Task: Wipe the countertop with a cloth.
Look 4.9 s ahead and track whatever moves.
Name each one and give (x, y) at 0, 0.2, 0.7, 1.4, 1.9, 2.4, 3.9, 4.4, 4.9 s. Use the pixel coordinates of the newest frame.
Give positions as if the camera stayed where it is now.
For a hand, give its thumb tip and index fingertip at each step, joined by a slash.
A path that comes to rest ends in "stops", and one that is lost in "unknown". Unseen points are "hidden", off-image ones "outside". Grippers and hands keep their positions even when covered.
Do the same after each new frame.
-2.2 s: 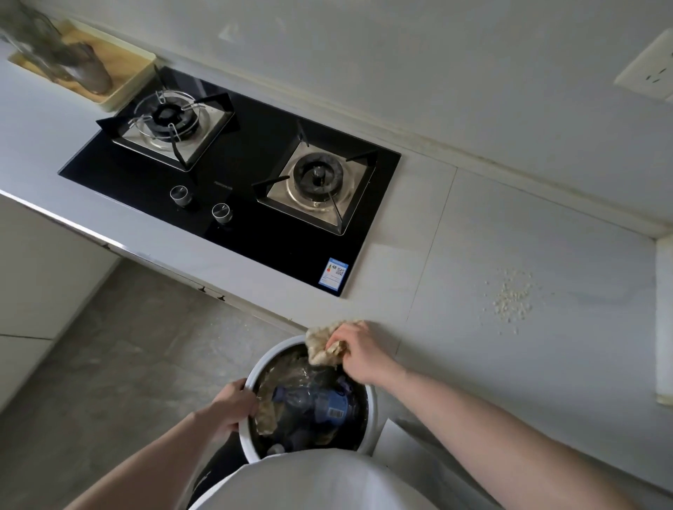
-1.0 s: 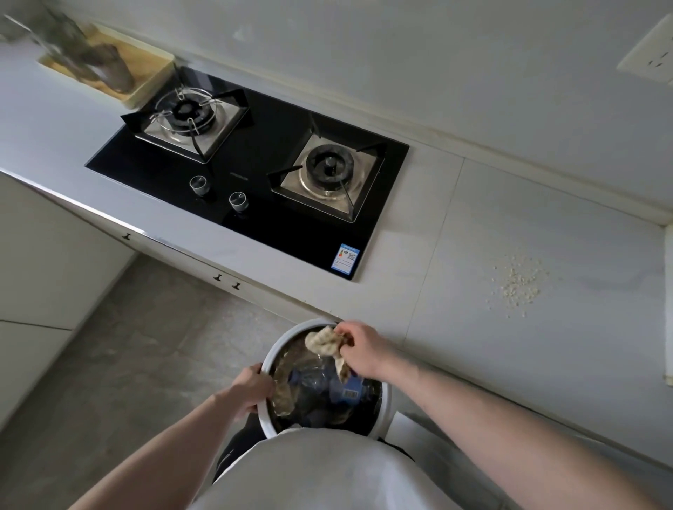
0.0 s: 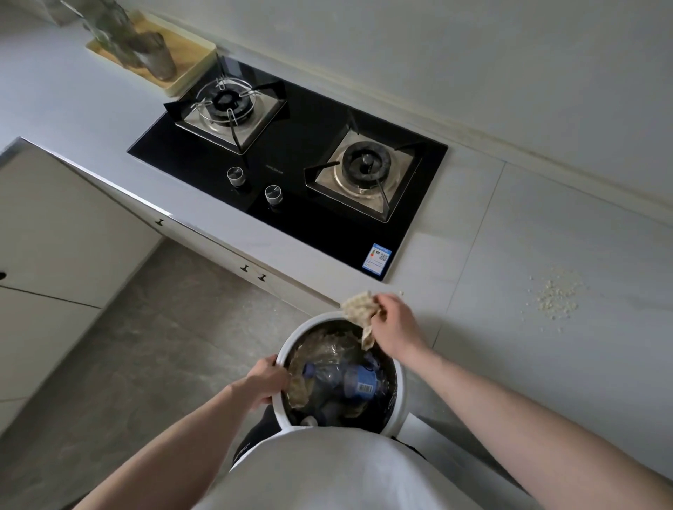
beige checkered cloth: (361, 311) (408, 275) (362, 353) (584, 307) (533, 300) (419, 336) (495, 282) (619, 287) (580, 268)
round white-rimmed trash bin: (339, 379) (341, 379) (344, 381) (345, 388) (361, 395) (367, 396) (357, 389) (354, 390) (351, 388)
left hand: (280, 384)/(294, 373) (281, 386)/(296, 374) (289, 385)/(303, 376) (289, 392)/(303, 380) (305, 397)/(317, 385) (306, 399)/(320, 390) (300, 386)/(315, 377) (301, 383)/(314, 377) (297, 381)/(309, 373)
right hand: (376, 312)/(368, 306) (421, 283)/(419, 273) (371, 351)/(367, 351) (586, 328)/(594, 314) (541, 321)/(542, 303) (423, 343)/(417, 332) (505, 296)/(499, 286) (619, 303)/(621, 295) (564, 287)/(571, 269)

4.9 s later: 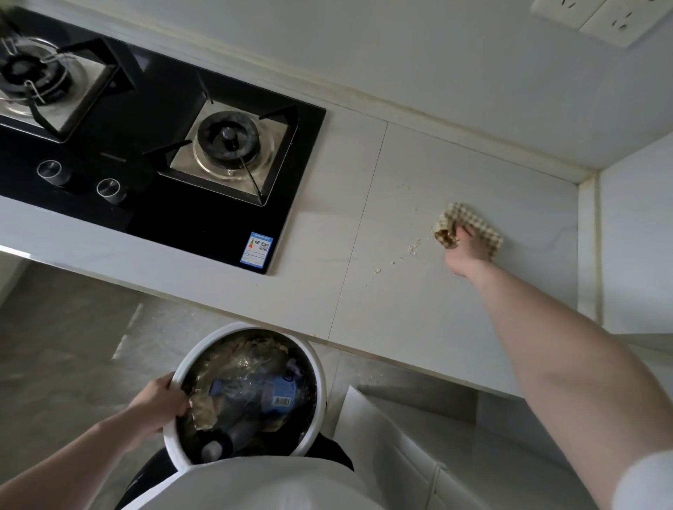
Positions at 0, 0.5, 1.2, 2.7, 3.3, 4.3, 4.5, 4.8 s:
beige checkered cloth: (464, 224) (367, 271) (320, 287) (267, 327) (383, 238) (416, 271) (498, 286) (525, 336)
right hand: (452, 246)/(457, 227) (383, 282)/(371, 267) (338, 290)/(329, 278) (265, 347)/(279, 335) (392, 246)/(399, 244) (419, 285)/(426, 281) (498, 309)/(511, 303) (510, 357)/(550, 355)

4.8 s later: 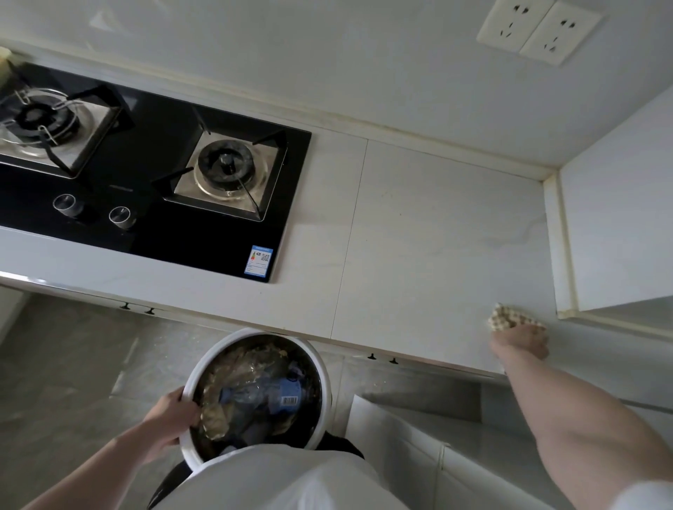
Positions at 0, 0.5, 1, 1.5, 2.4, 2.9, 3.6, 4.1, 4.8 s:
beige checkered cloth: (510, 320) (293, 350) (381, 252) (477, 232) (371, 204) (266, 325) (352, 234) (255, 358) (360, 275)
left hand: (187, 424)/(204, 408) (186, 422)/(207, 404) (183, 422)/(203, 403) (185, 410)/(201, 398) (179, 418)/(199, 404) (182, 422)/(203, 401) (182, 423)/(204, 404) (178, 421)/(202, 401) (177, 421)/(199, 402)
right hand: (499, 340)/(534, 334) (309, 355)/(308, 355) (387, 267)/(390, 261) (461, 250)/(477, 250) (377, 226)/(375, 215) (278, 334)/(273, 324) (351, 245)/(356, 238) (273, 360)/(268, 359) (365, 283)/(367, 273)

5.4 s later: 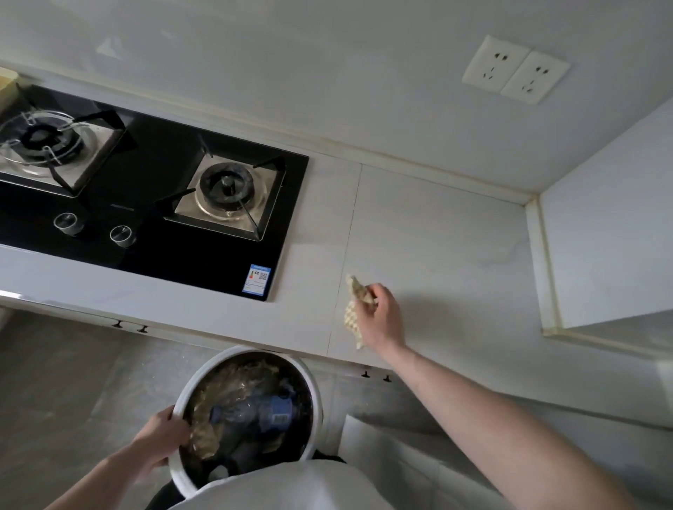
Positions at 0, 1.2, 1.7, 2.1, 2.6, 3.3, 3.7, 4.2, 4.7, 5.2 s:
beige checkered cloth: (357, 307) (328, 334) (306, 309) (145, 352) (167, 279) (58, 281) outside (28, 251) (49, 259) (77, 251)
round white-rimmed trash bin: (246, 422) (246, 418) (194, 419) (127, 414) (44, 408) outside outside outside outside (2, 386)
left hand: (175, 445)/(194, 429) (174, 443)/(194, 426) (115, 451)/(136, 432) (47, 428)/(69, 415) outside outside outside outside outside outside
right hand: (359, 302)/(362, 301) (332, 334)/(335, 329) (311, 326)/(314, 318) (161, 349)/(154, 339) (170, 293)/(179, 281) (60, 293)/(68, 284) outside (31, 279)/(40, 254) (57, 273)/(68, 258) (88, 265)/(89, 243)

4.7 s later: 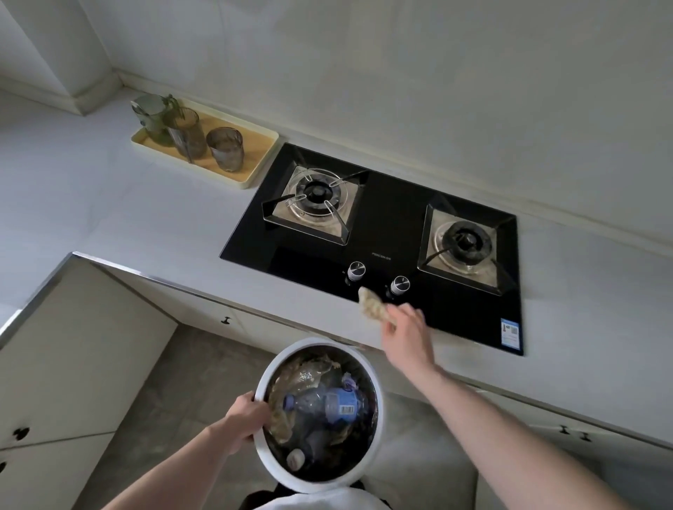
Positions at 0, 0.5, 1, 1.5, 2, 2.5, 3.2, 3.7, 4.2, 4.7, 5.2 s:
beige checkered cloth: (373, 306) (371, 297) (383, 369) (581, 348) (552, 371) outside (588, 387) (530, 359) (515, 334) (381, 305) (280, 242)
round white-rimmed trash bin: (319, 414) (333, 417) (343, 423) (393, 440) (473, 462) (491, 468) (507, 470) (493, 462) (412, 447) (315, 433) (222, 381)
left hand: (265, 419)/(273, 410) (277, 425)/(287, 413) (291, 436)/(297, 422) (343, 459)/(345, 446) (435, 488)/(434, 477) (455, 490)/(453, 478) (468, 490)/(470, 477) (452, 493)/(457, 478) (366, 485)/(371, 465) (265, 476)/(272, 456) (171, 437)/(176, 425)
right hand: (388, 320)/(386, 307) (385, 311)/(378, 290) (402, 381)/(392, 375) (600, 368)/(582, 355) (556, 388)/(551, 367) outside (592, 411)/(582, 385) (547, 370)/(532, 348) (509, 358)/(499, 340) (383, 328)/(369, 307) (276, 259)/(270, 243)

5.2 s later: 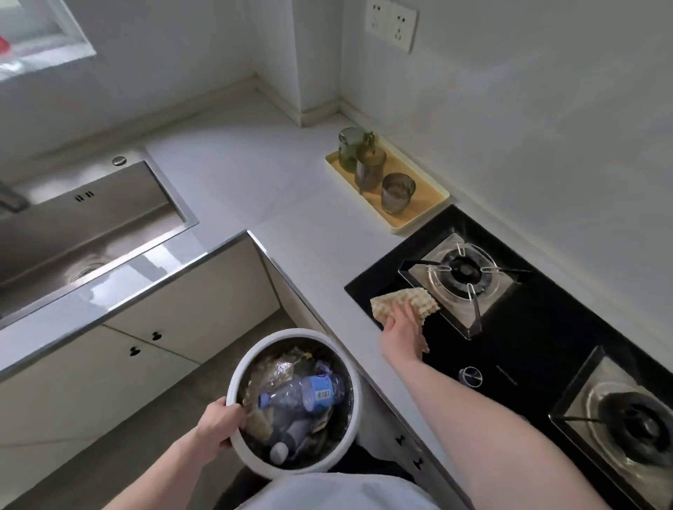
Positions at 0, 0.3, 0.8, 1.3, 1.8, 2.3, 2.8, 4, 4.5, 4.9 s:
beige checkered cloth: (404, 305) (362, 265) (266, 268) (258, 177) (234, 186) (183, 272) (134, 250) outside (100, 398) (231, 365)
round white-rimmed trash bin: (293, 404) (271, 366) (233, 318) (215, 304) (214, 307) (196, 322) (139, 358) outside (33, 474) (167, 399)
left hand: (236, 428)/(243, 418) (214, 387)/(222, 381) (180, 324)/(191, 322) (165, 323)/(175, 319) (163, 337)/(174, 330) (143, 356)/(152, 349) (81, 408)/(93, 393) outside outside (120, 417)/(132, 414)
right hand: (393, 320)/(393, 300) (352, 280)/(353, 263) (273, 282)/(259, 276) (268, 175)/(260, 171) (239, 195)/(230, 191) (196, 271)/(181, 276) (144, 243)/(135, 241) outside (113, 402)/(101, 391) (240, 368)/(236, 358)

